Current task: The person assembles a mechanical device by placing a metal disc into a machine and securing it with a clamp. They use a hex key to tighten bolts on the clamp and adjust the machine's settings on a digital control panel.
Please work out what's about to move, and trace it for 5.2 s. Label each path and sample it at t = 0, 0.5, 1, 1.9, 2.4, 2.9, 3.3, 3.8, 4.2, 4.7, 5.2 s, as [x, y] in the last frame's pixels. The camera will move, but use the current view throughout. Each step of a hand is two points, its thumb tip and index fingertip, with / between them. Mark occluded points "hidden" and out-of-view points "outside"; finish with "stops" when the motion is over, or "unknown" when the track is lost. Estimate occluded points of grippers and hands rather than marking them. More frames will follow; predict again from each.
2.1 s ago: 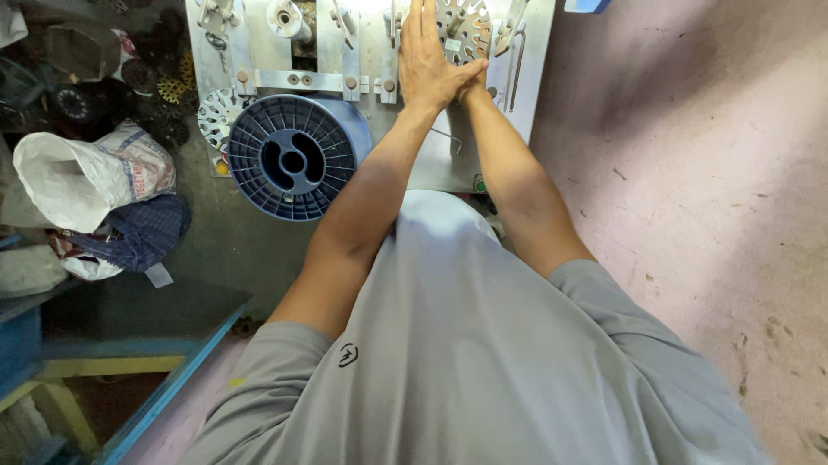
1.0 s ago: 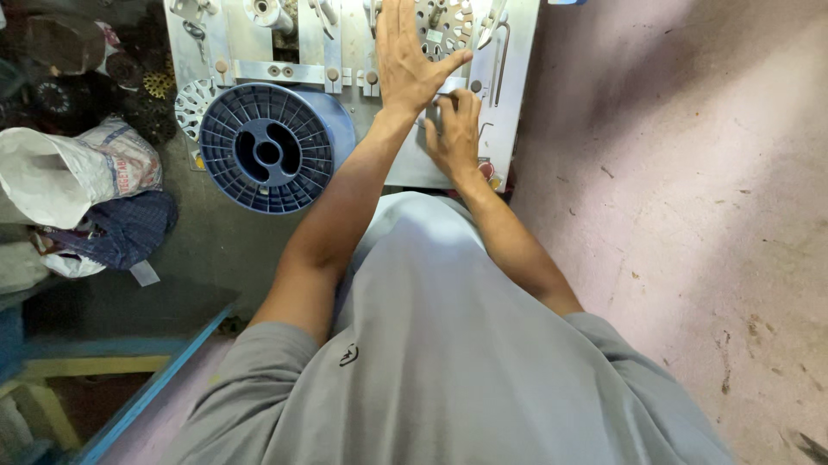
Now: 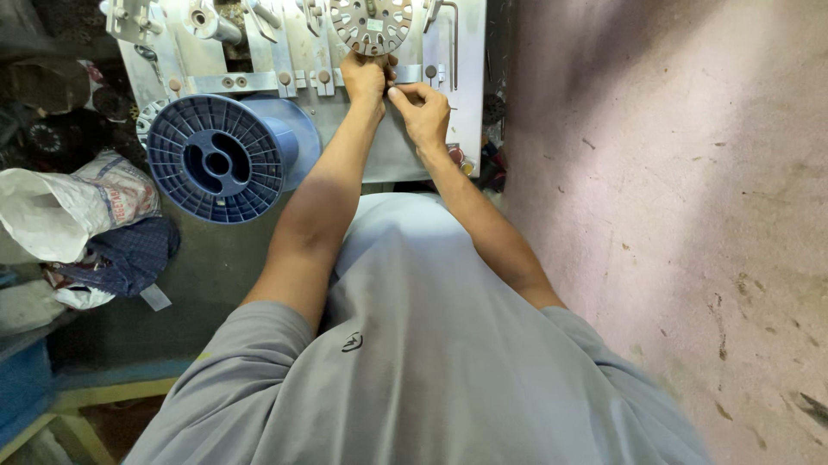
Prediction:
medium steel hex key: [393, 88] [395, 85] [401, 83] [399, 79] [397, 86] [390, 98] hidden hidden hidden [341, 145] hidden
slotted metal disc with sticker: [370, 15] [370, 15] [370, 15] [370, 15] [370, 15] [370, 15] [370, 15] [370, 15] [370, 15] [370, 15] [394, 18]
left hand: [385, 53]/[382, 52] [386, 54]/[383, 51] [379, 47]/[389, 47] [375, 43]/[386, 45] [379, 45]/[386, 44] [387, 56]/[390, 55] [370, 110]/[365, 101] [389, 119]/[388, 106] [389, 107]/[387, 92] [398, 80]/[376, 47] [416, 26]/outside
right hand: [394, 93]/[398, 90] [408, 80]/[406, 89] [412, 83]/[412, 90] [407, 85]/[407, 95] [408, 83]/[396, 94] [401, 100]/[406, 103] [438, 156]/[457, 147] [439, 168]/[463, 145] [450, 151]/[461, 150] [450, 155]/[459, 149] [442, 150]/[449, 141]

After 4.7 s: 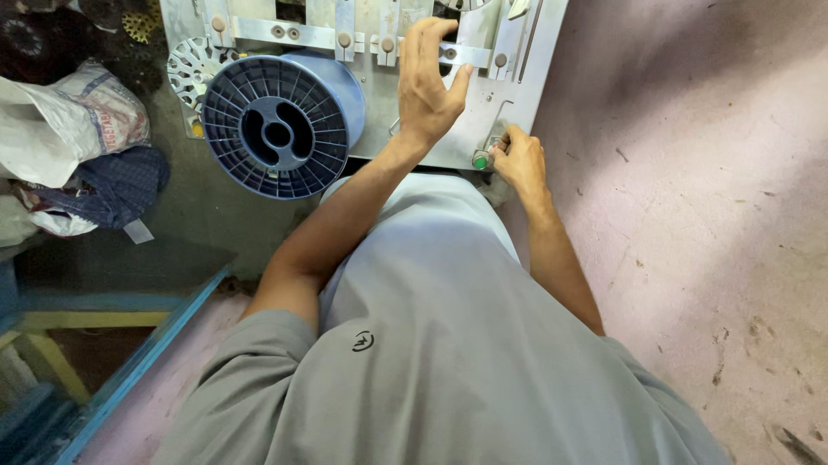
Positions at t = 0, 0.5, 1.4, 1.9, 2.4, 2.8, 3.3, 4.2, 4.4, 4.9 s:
medium steel hex key: [393, 127] hidden hidden [446, 95] [430, 47] [427, 48] [435, 36] [440, 96] [432, 112] [412, 149]
slotted metal disc with sticker: [466, 3] outside outside stops
left hand: [465, 66]/[451, 26] [490, 6]/outside [423, 91]/[411, 78] [437, 68]/[431, 60] unknown
right hand: [493, 148]/[503, 143] [486, 142]/[494, 133] [407, 137]/[400, 124] [452, 109]/[464, 108] [434, 48]/[436, 42] [433, 48]/[437, 54] [447, 33]/[439, 46] [444, 94]/[447, 97] [453, 136]/[456, 130] [510, 19]/outside

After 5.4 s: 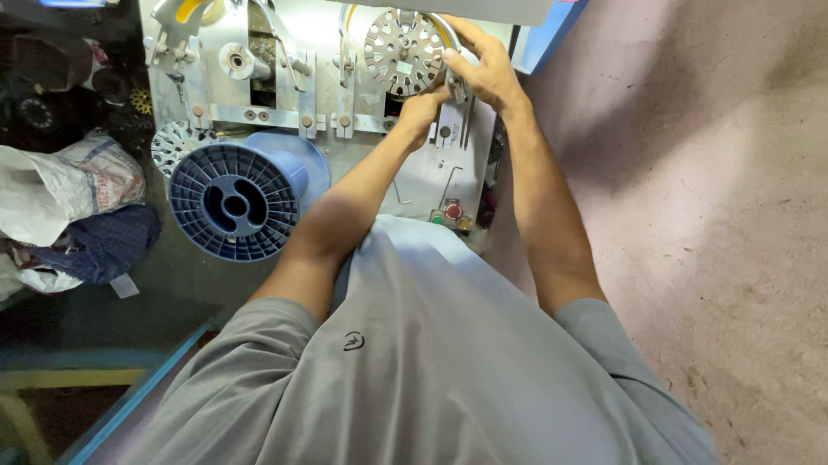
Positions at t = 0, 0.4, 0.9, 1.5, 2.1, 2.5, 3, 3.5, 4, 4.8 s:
large steel hex key: [470, 124] [470, 124] [470, 124] [470, 124] [470, 124] [466, 143] [483, 118] [462, 47] hidden hidden
curved metal guide with yellow strip: [448, 41] [454, 63] [455, 75] [464, 72] [461, 77] [461, 73] [456, 65] [451, 46] [452, 46] [459, 20]
left hand: [446, 94]/[450, 88] [448, 99]/[452, 77] [443, 94]/[437, 85] [450, 96]/[439, 83] [457, 124]/[465, 106] [456, 117]/[465, 125] [454, 104]/[465, 98] [451, 75]/[463, 74] [445, 72]/[455, 62] [455, 61]/[458, 49]
right hand: [448, 57]/[442, 21] [474, 75]/[473, 66] [439, 77]/[442, 55] [446, 86]/[449, 49] [471, 79]/[469, 54] [481, 94]/[471, 105] [474, 83]/[472, 94] [466, 49]/[468, 54] outside outside

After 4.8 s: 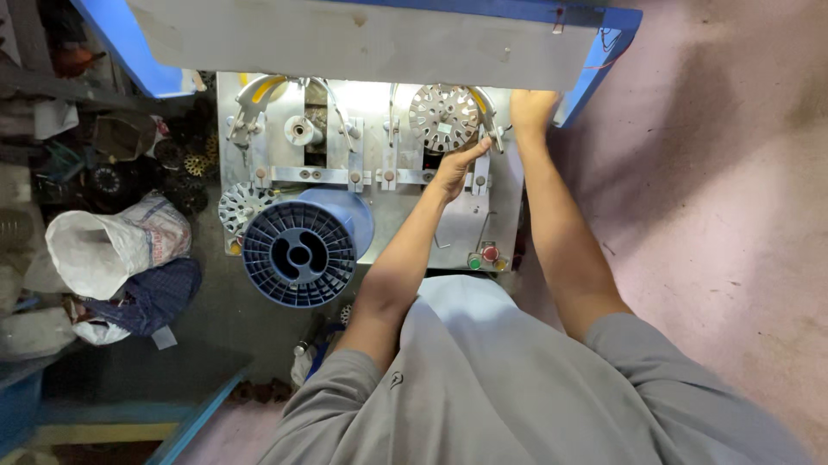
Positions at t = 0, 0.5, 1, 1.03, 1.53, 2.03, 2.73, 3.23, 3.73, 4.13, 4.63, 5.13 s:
large steel hex key: hidden [532, 135] [524, 241] [515, 254] [431, 275] [415, 202] [396, 161] [396, 157] [399, 163] [402, 162] [402, 161] [399, 155]
curved metal guide with yellow strip: [486, 112] [478, 147] stops
left hand: [485, 148]/[487, 135] [437, 292]/[444, 245] [396, 154]/[396, 136] [400, 163]/[400, 135] [406, 171]/[403, 137] [396, 95]/[394, 103] [398, 99]/[406, 111] [397, 98]/[405, 106] stops
right hand: [528, 70]/[530, 67] [532, 129]/[528, 119] [527, 237]/[527, 225] [517, 249]/[517, 237] [433, 269]/[465, 250] [415, 202]/[419, 184] [396, 161]/[393, 143] [398, 156]/[389, 144] [399, 166]/[398, 146] [398, 159]/[395, 141] [397, 157]/[391, 143] [401, 159]/[409, 148]

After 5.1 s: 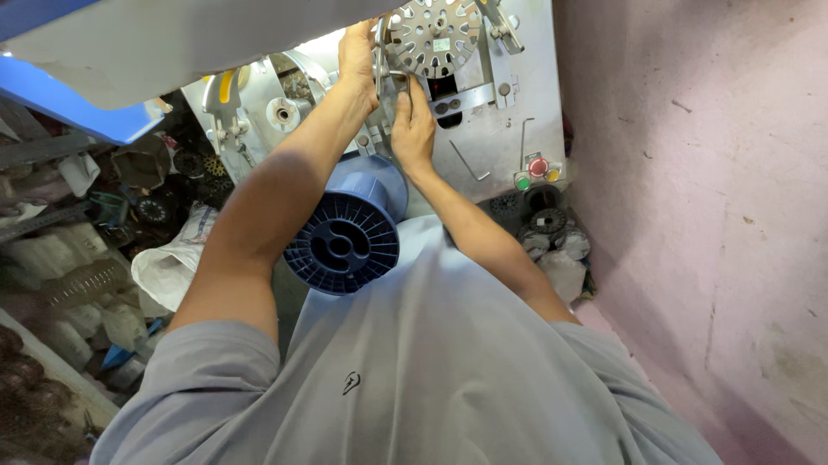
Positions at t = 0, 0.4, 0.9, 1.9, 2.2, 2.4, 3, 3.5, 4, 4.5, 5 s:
large steel hex key: [408, 88] [406, 94] [407, 90] [409, 91] [403, 98] [406, 101] [407, 99] [405, 114] [400, 94] [402, 109] [403, 101]
curved metal guide with yellow strip: [379, 52] [384, 47] [389, 36] [395, 36] [389, 38] [391, 40] [388, 43] [382, 49] [378, 46] [384, 41] [385, 34]
right hand: [414, 87]/[418, 69] [403, 92]/[398, 71] [404, 90]/[400, 68] [403, 101]/[405, 72] [403, 100]/[404, 75] [404, 99]/[404, 77] [404, 104]/[402, 73] [405, 94]/[388, 74] [397, 102]/[387, 69] stops

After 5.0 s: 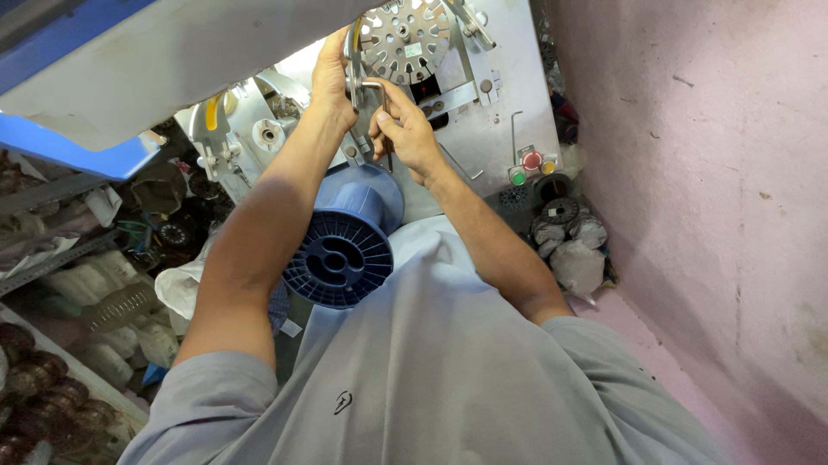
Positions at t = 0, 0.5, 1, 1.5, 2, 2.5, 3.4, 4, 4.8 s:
large steel hex key: [386, 116] [386, 117] [387, 119] [388, 118] [387, 116] [388, 109] [387, 103] [386, 107] [381, 88]
right hand: [377, 114]/[368, 81] [378, 113]/[369, 79] [381, 113]/[380, 80] [383, 116]/[376, 83] [382, 117]/[374, 92] [389, 111]/[378, 107] [389, 107]/[382, 85] [389, 103]/[372, 85] [367, 112]/[367, 102]

